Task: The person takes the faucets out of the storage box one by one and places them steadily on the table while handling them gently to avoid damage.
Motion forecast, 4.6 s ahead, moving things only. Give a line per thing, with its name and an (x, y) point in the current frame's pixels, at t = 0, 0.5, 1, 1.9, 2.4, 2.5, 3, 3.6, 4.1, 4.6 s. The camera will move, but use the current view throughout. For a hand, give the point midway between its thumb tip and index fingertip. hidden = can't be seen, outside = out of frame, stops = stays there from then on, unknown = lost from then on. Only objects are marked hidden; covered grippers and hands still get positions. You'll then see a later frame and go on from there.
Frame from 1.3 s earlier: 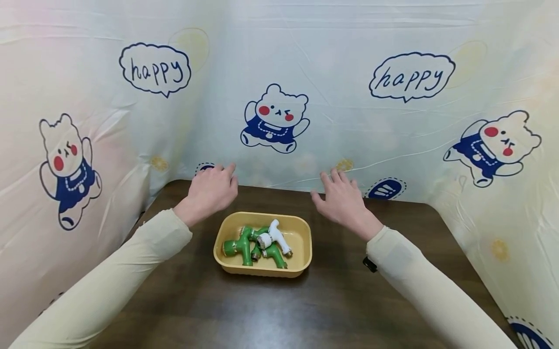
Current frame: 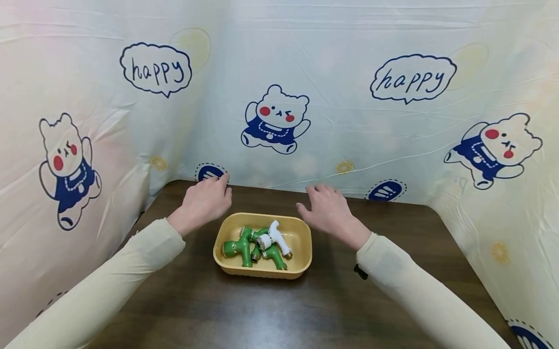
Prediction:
left hand: (220, 182) (216, 189) (214, 196) (208, 227) (207, 236) (208, 236) (213, 240) stops
right hand: (295, 198) (291, 205) (289, 211) (285, 219) (283, 224) (283, 226) (283, 230) stops

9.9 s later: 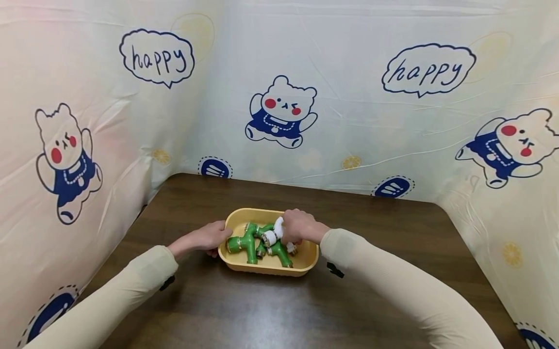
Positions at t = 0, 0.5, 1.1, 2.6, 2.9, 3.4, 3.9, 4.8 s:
white faucet: (279, 232) (280, 232) (282, 228) (283, 232) (284, 231) (286, 227) (289, 227) (294, 224)
right hand: (278, 239) (278, 239) (280, 235) (281, 238) (282, 238) (282, 234) (286, 233) (292, 231)

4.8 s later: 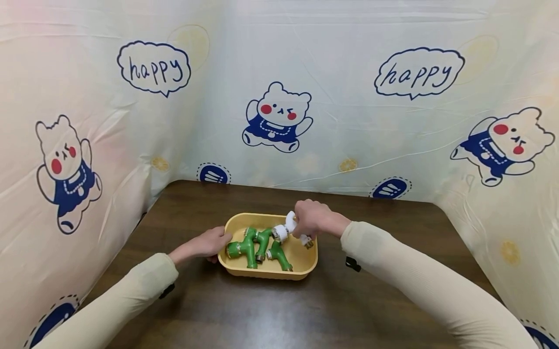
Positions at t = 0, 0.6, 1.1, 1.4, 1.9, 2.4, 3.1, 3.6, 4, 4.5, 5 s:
white faucet: (292, 227) (297, 224) (301, 221) (304, 221) (312, 219) (319, 219) (327, 220) (330, 220) (332, 221) (337, 222) (339, 225)
right hand: (291, 233) (298, 231) (303, 228) (304, 227) (312, 227) (321, 226) (329, 229) (331, 230) (332, 231) (335, 233) (336, 236)

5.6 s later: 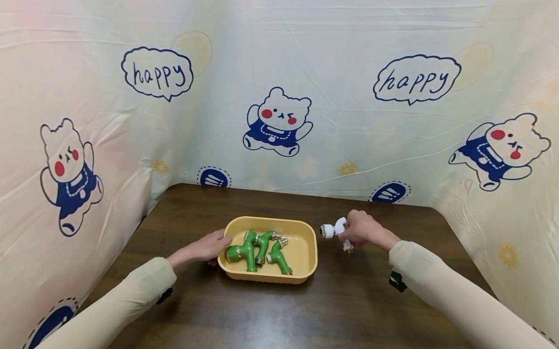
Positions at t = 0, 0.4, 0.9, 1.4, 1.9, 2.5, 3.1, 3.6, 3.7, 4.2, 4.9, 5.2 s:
right hand: (337, 240) (337, 241) (336, 243) (338, 244) (339, 245) (340, 246) stops

